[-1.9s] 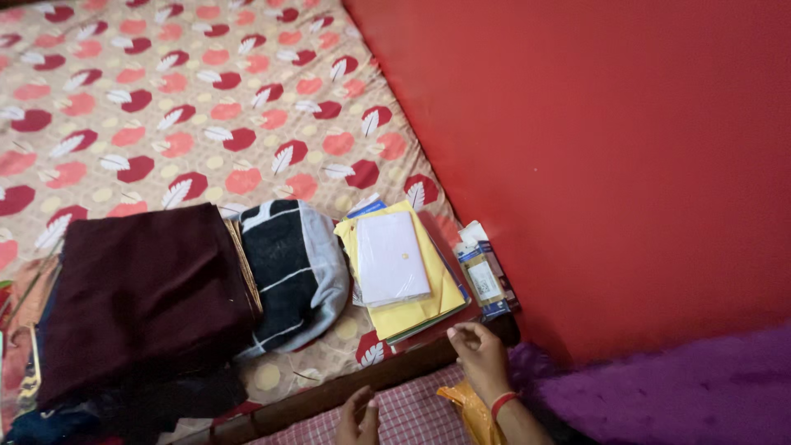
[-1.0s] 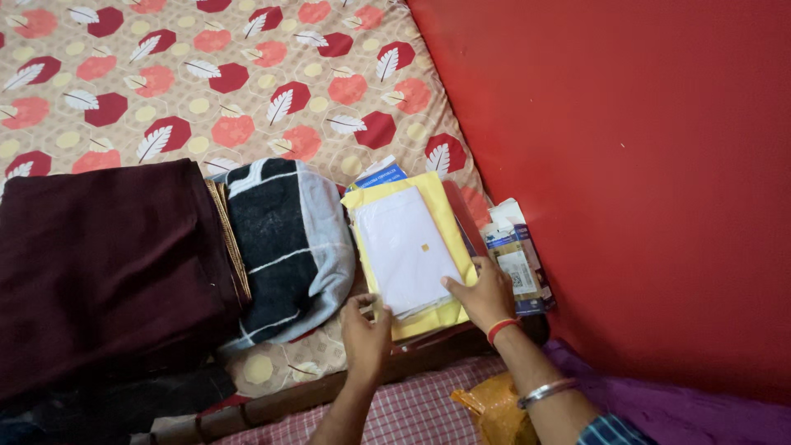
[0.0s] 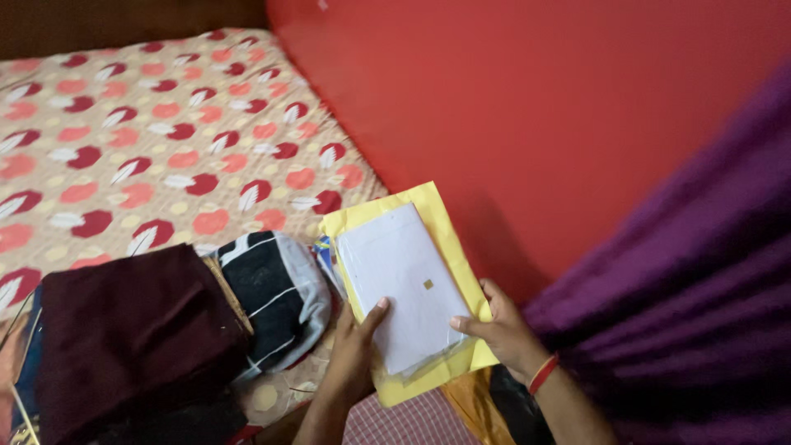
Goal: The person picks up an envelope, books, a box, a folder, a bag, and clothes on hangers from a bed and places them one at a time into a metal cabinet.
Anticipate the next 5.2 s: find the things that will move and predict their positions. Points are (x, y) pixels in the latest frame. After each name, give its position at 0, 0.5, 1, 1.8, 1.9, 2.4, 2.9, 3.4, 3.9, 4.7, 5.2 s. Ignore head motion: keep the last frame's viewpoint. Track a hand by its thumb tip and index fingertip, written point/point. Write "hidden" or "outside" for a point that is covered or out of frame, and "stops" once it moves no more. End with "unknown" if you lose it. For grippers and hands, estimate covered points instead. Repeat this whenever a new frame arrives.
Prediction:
yellow envelope with white plastic-wrapped packet: (407, 292) (642, 360) hidden hidden hidden hidden hidden hidden hidden hidden hidden
left hand: (382, 304)/(377, 290) (571, 383)/(522, 274) unknown
right hand: (452, 321)/(454, 290) outside/(754, 378) unknown

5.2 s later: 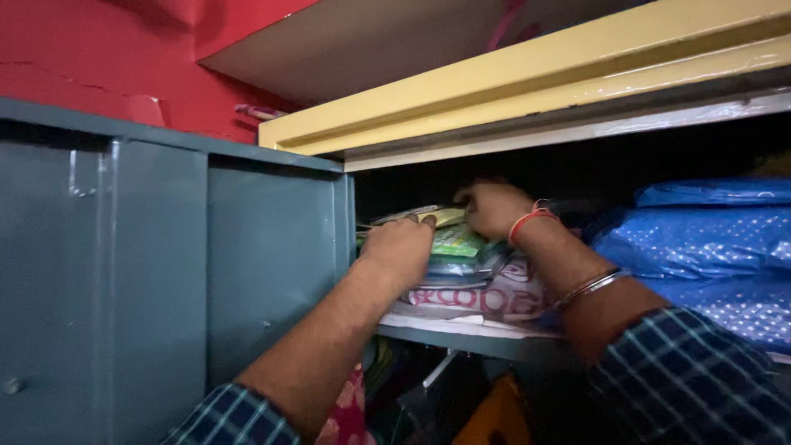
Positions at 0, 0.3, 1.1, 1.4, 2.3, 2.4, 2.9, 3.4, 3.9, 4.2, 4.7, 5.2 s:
yellow envelope with white plastic-wrapped packet: (435, 216) (435, 234) (444, 248) stops
left hand: (415, 249)/(426, 230) (412, 264)/(425, 247) (380, 311)/(390, 280) outside/(26, 356) unknown
right hand: (473, 215)/(458, 205) (454, 226)/(450, 217) (437, 255)/(430, 252) (321, 295)/(309, 300) unknown

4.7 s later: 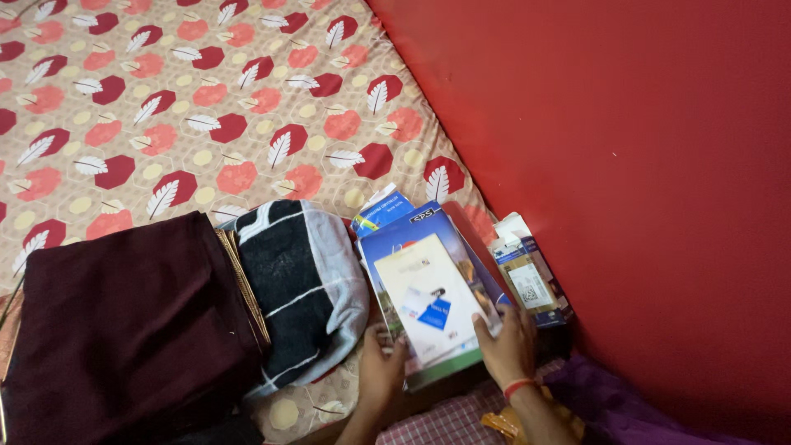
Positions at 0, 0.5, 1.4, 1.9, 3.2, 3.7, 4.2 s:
stack of blue-green books with cream booklet: (429, 300) (429, 337) (433, 335) (457, 385) hidden hidden hidden
left hand: (403, 338)/(389, 326) (394, 355)/(374, 337) (395, 350)/(386, 338) (432, 413)/(414, 374) unknown
right hand: (476, 318)/(500, 308) (475, 362)/(492, 345) (467, 353)/(466, 346) (506, 427)/(511, 404) unknown

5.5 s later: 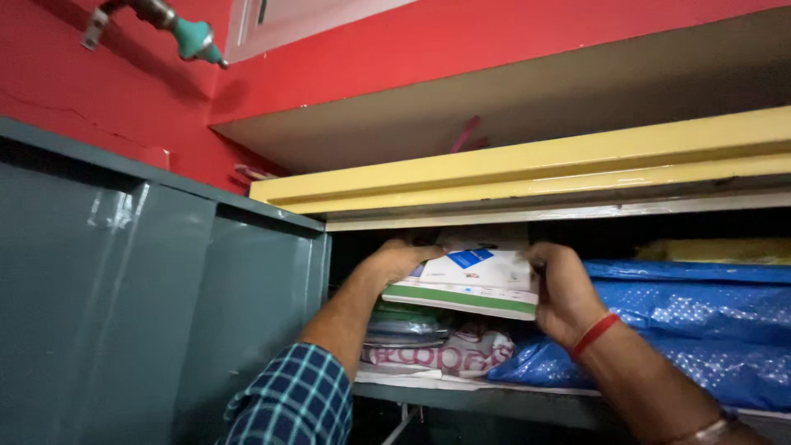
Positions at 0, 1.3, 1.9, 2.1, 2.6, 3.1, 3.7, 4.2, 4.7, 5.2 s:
stack of blue-green books with cream booklet: (467, 274) (396, 242) (383, 249) (383, 249) (387, 247) (393, 247) (386, 261) (386, 261) hidden hidden
left hand: (444, 253)/(430, 252) (397, 252)/(390, 237) (365, 251)/(366, 241) (362, 248)/(366, 233) (361, 243)/(361, 243) (364, 238)/(364, 239) (360, 293)/(365, 282) (351, 294)/(353, 279) outside unknown
right hand: (523, 252)/(508, 256) (409, 235)/(411, 230) (410, 261)/(410, 247) (411, 260)/(412, 240) (418, 252)/(413, 242) (425, 254)/(420, 243) (415, 256)/(417, 256) (364, 286)/(365, 287) (261, 325)/(248, 338) unknown

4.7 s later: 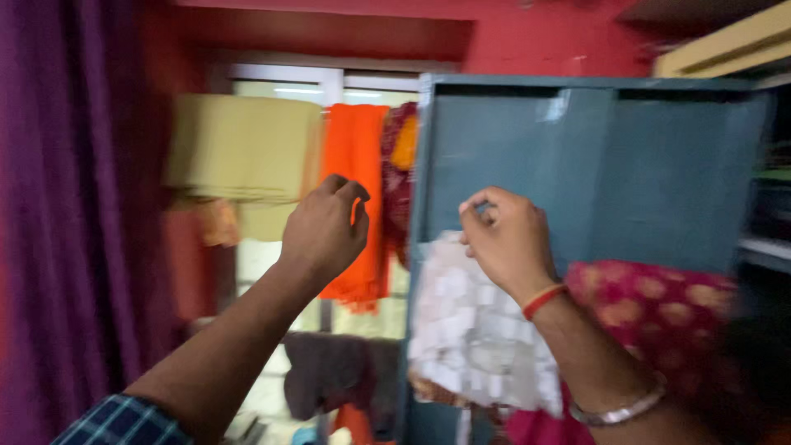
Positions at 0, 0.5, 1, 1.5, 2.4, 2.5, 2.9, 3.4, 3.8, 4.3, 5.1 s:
left hand: (360, 210)/(363, 200) (111, 252)/(116, 249) outside outside outside outside outside outside outside outside outside
right hand: (462, 205)/(463, 213) (273, 256)/(276, 263) outside outside outside outside outside outside outside outside outside

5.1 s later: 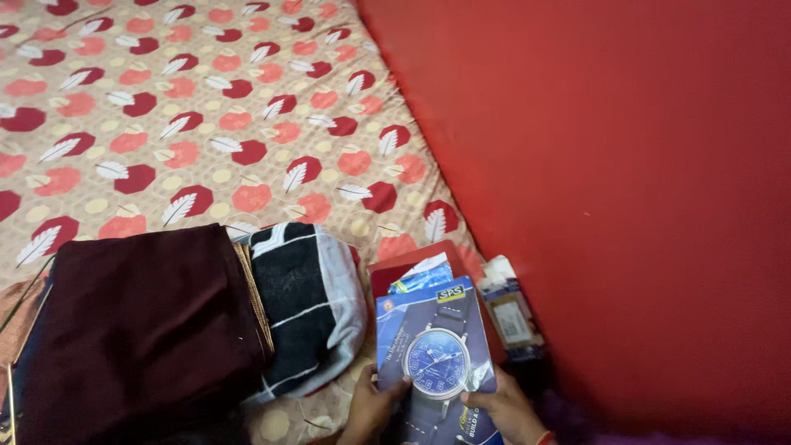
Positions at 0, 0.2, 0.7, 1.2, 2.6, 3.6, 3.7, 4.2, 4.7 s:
watch-cover notebook with blue packet: (438, 363) (448, 385) outside hidden hidden hidden hidden hidden hidden
left hand: (410, 375)/(392, 361) (412, 388)/(403, 365) outside unknown
right hand: (463, 396)/(462, 366) (484, 428)/(480, 381) outside unknown

